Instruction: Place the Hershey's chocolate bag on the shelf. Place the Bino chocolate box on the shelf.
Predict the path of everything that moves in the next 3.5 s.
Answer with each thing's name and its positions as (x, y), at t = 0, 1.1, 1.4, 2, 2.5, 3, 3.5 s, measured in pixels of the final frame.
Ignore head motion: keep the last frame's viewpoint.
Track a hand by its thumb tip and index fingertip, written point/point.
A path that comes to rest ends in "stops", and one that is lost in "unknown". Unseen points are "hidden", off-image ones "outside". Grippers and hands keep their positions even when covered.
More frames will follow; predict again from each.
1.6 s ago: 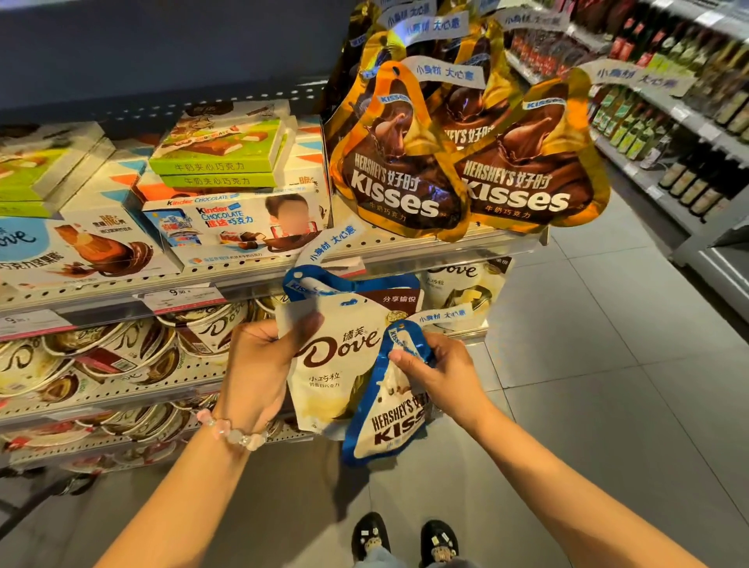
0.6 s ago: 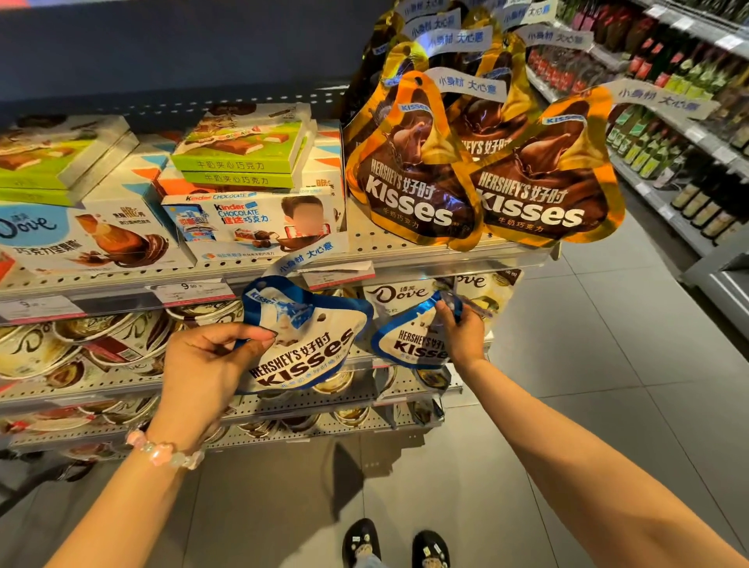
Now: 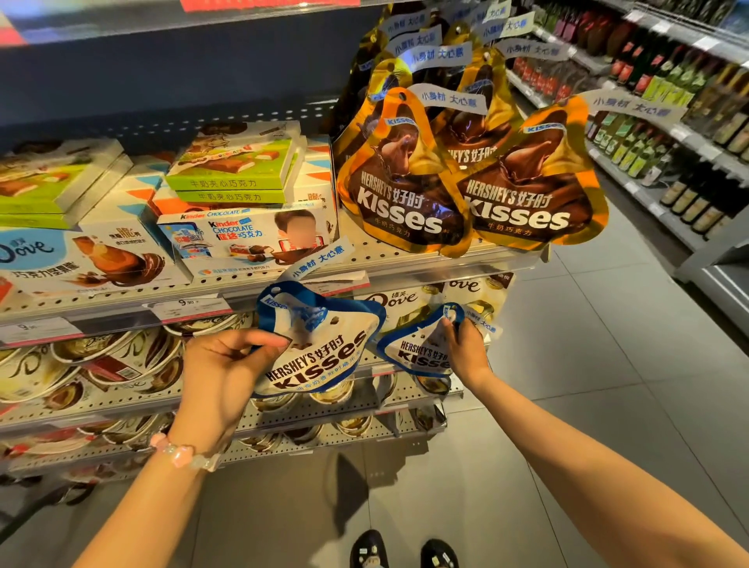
blue and white Hershey's Kisses bag: (316, 342) outside outside outside outside outside outside
blue and white Hershey's Kisses bag: (424, 345) (511, 138) outside outside outside outside outside
left hand: (282, 343)/(290, 334) outside unknown
right hand: (443, 317)/(442, 330) outside/(637, 14) unknown

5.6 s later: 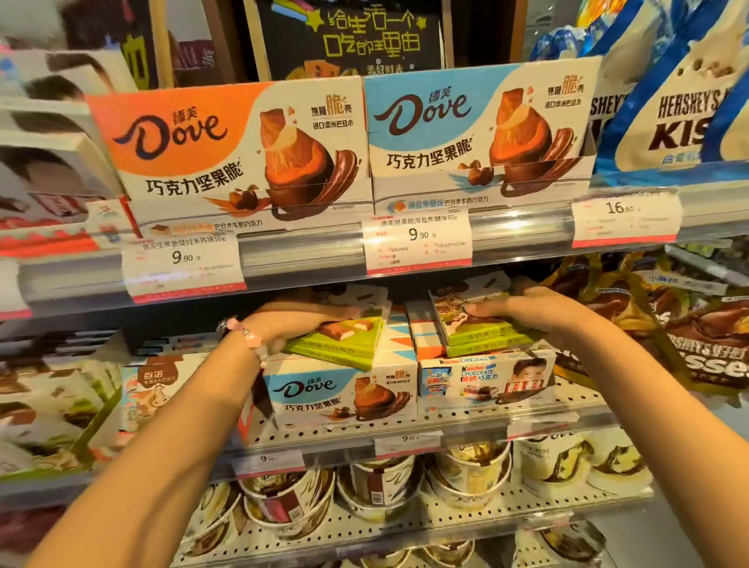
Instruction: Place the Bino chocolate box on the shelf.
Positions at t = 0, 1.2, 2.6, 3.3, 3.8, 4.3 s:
stack of green and white Bino chocolate boxes: (339, 331) outside outside outside outside outside
stack of green and white Bino chocolate boxes: (480, 319) (166, 375) (28, 352) (9, 371) (19, 376) outside
left hand: (313, 317)/(313, 325) outside outside outside outside outside
right hand: (466, 310)/(485, 310) (192, 363)/(186, 333) (57, 341)/(56, 326) (36, 343)/(21, 341) (47, 369)/(33, 360) (1, 371)/(16, 354)

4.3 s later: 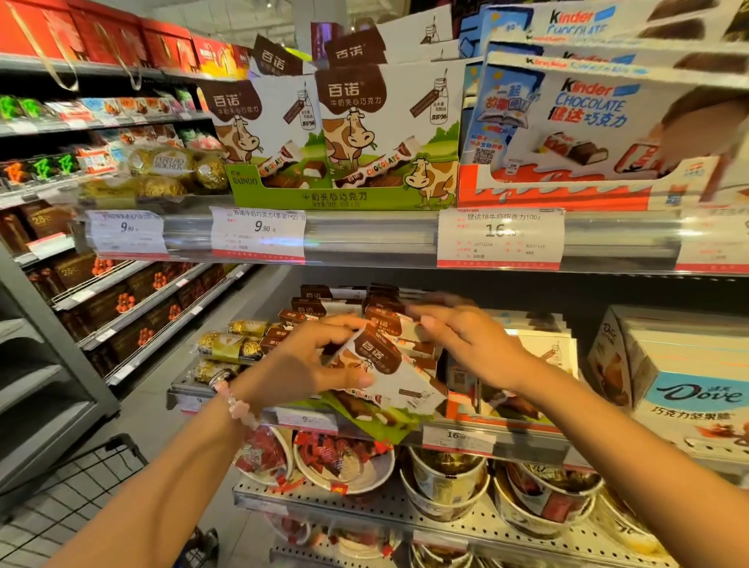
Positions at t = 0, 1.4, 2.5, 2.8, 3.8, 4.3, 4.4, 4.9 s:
stack of green and white Bino chocolate boxes: (386, 384) (324, 291) (326, 305) (325, 305) hidden hidden hidden hidden
white and orange Kinder chocolate box: hidden hidden hidden hidden (390, 365) (386, 370) (387, 371) (376, 321)
left hand: (372, 380)/(380, 358) (324, 387)/(323, 323) (325, 398)/(306, 294) (313, 302)/(310, 300) (356, 379)/(353, 315) (355, 393)/(359, 306) (355, 391)/(357, 310) (353, 386)/(334, 298)
right hand: (418, 316)/(400, 302) (363, 281)/(352, 295) (370, 316)/(357, 316) (414, 354)/(395, 355) (390, 356)/(379, 351) (384, 358)/(381, 357) (385, 359)/(382, 356) (413, 292)/(400, 302)

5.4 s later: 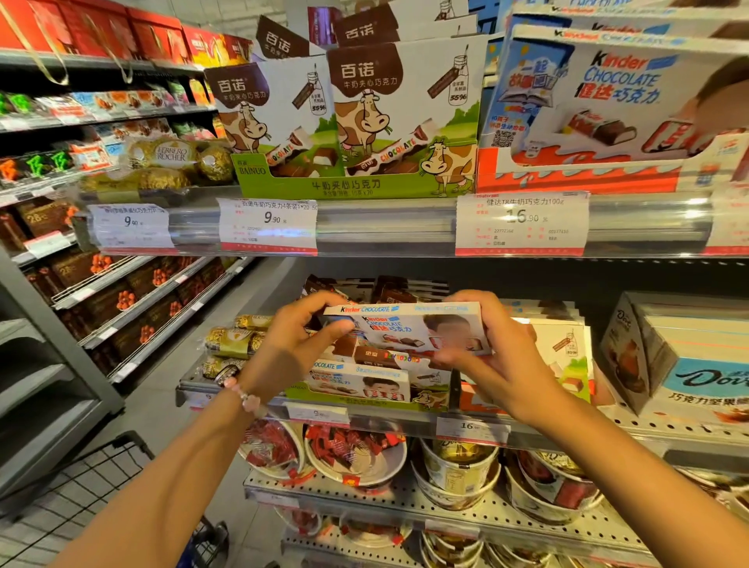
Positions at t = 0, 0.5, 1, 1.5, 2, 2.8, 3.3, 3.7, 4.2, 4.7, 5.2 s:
white and orange Kinder chocolate box: (407, 330) (482, 333) (475, 383) (471, 405) (582, 390) (637, 423) (637, 423) (637, 423) (671, 413) (675, 361) (592, 358)
white and orange Kinder chocolate box: (357, 383) (357, 383) (354, 391) (364, 422) (486, 430) (603, 463) (557, 470) (560, 462) (573, 450) (524, 425) (475, 445)
bunch of Bino chocolate boxes with cow print: (552, 357) (552, 357) (552, 357) (552, 357) (552, 357) (549, 344) (526, 349) (566, 349) (613, 347) (633, 290) (582, 305)
left hand: (351, 323)/(357, 314) (368, 391)/(355, 367) (359, 386)/(357, 374) (375, 400)/(382, 376) (457, 423)/(458, 405) (531, 453)/(514, 407) (505, 472)/(504, 441) (518, 458)/(500, 433) (533, 449)/(513, 427) (483, 435)/(470, 414) (450, 441)/(432, 426)
right hand: (437, 333)/(439, 309) (532, 345)/(527, 311) (536, 385)/(531, 341) (533, 399)/(537, 351) (609, 393)/(629, 365) (583, 304)/(556, 311) (533, 372)/(531, 324) (573, 346)/(573, 326) (647, 415)/(601, 375) (637, 333)/(620, 315) (574, 340)/(564, 326)

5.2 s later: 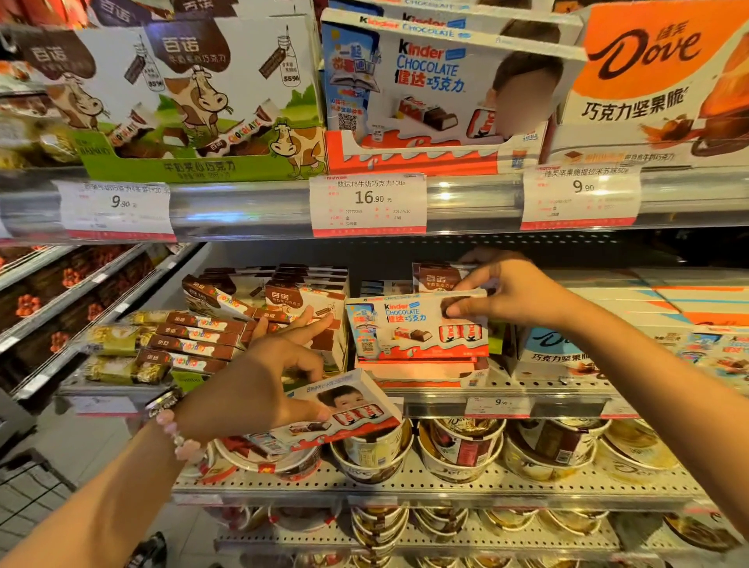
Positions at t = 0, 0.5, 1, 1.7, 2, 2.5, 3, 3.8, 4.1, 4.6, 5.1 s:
stack of green and white Bino chocolate boxes: (219, 299) (219, 299) (219, 299) (219, 299) (219, 299) (219, 299) (219, 299) (193, 303) hidden hidden hidden
white and orange Kinder chocolate box: (418, 326) (419, 343) (429, 353) (429, 353) (429, 353) (429, 353) (429, 353) hidden hidden hidden hidden
white and orange Kinder chocolate box: (328, 416) (337, 399) (379, 359) (435, 304) (421, 329) (420, 332) stops
bunch of Bino chocolate boxes with cow print: (454, 281) (453, 283) (456, 263) (453, 253) (484, 267) (477, 260) (433, 267) (306, 289) (285, 282) (215, 279) (215, 292)
left hand: (330, 417)/(311, 405) (335, 403)/(315, 393) (384, 356)/(374, 357) (392, 310)/(398, 288) (387, 312)/(398, 303) (385, 323)/(390, 312) (381, 303)/(381, 297) (262, 384)/(263, 318) (243, 387)/(240, 301) (209, 379)/(206, 308) (211, 374)/(203, 275)
right hand: (447, 313)/(441, 302) (451, 333)/(440, 293) (439, 291)/(442, 265) (474, 276)/(479, 251) (502, 244)/(498, 225) (499, 235)/(493, 211) (462, 244)/(454, 221) (319, 286)/(314, 249) (293, 275)/(290, 240) (220, 293)/(218, 257) (225, 300)/(207, 260)

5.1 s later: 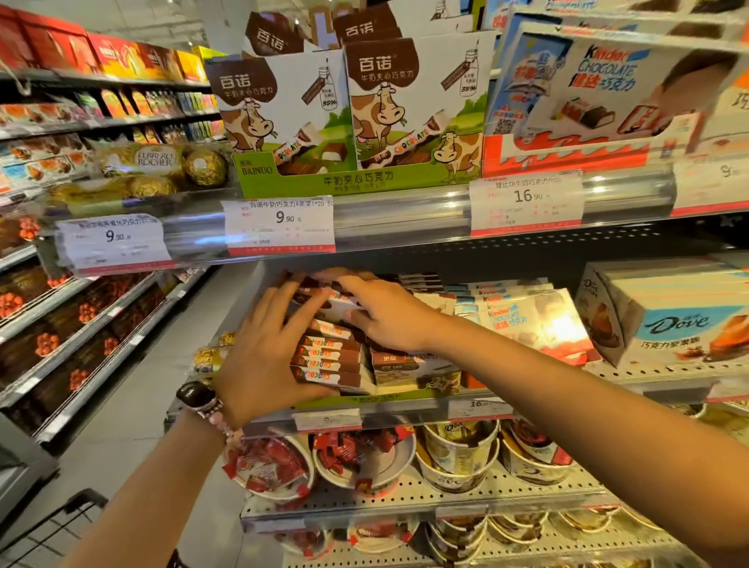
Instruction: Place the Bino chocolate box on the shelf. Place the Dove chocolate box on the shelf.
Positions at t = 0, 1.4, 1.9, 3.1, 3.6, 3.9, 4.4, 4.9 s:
white and orange Kinder chocolate box: (527, 328) (527, 328) (527, 328) (553, 339) (505, 337) (511, 337) (536, 340) (541, 348)
white and orange Kinder chocolate box: outside outside outside outside outside (713, 277) (641, 268) (576, 269)
left hand: (346, 384)/(322, 287) (488, 332)/(462, 304) (748, 313)/(704, 295) (646, 320)/(570, 281) (532, 359)/(502, 303) (532, 359)/(501, 308) (531, 362)/(520, 319) (532, 364)/(526, 326)
right hand: (342, 311)/(320, 274) (570, 294)/(550, 283) outside outside (656, 245)/(639, 241) (622, 249)/(608, 243) (585, 229)/(580, 232) (538, 251)/(534, 250)

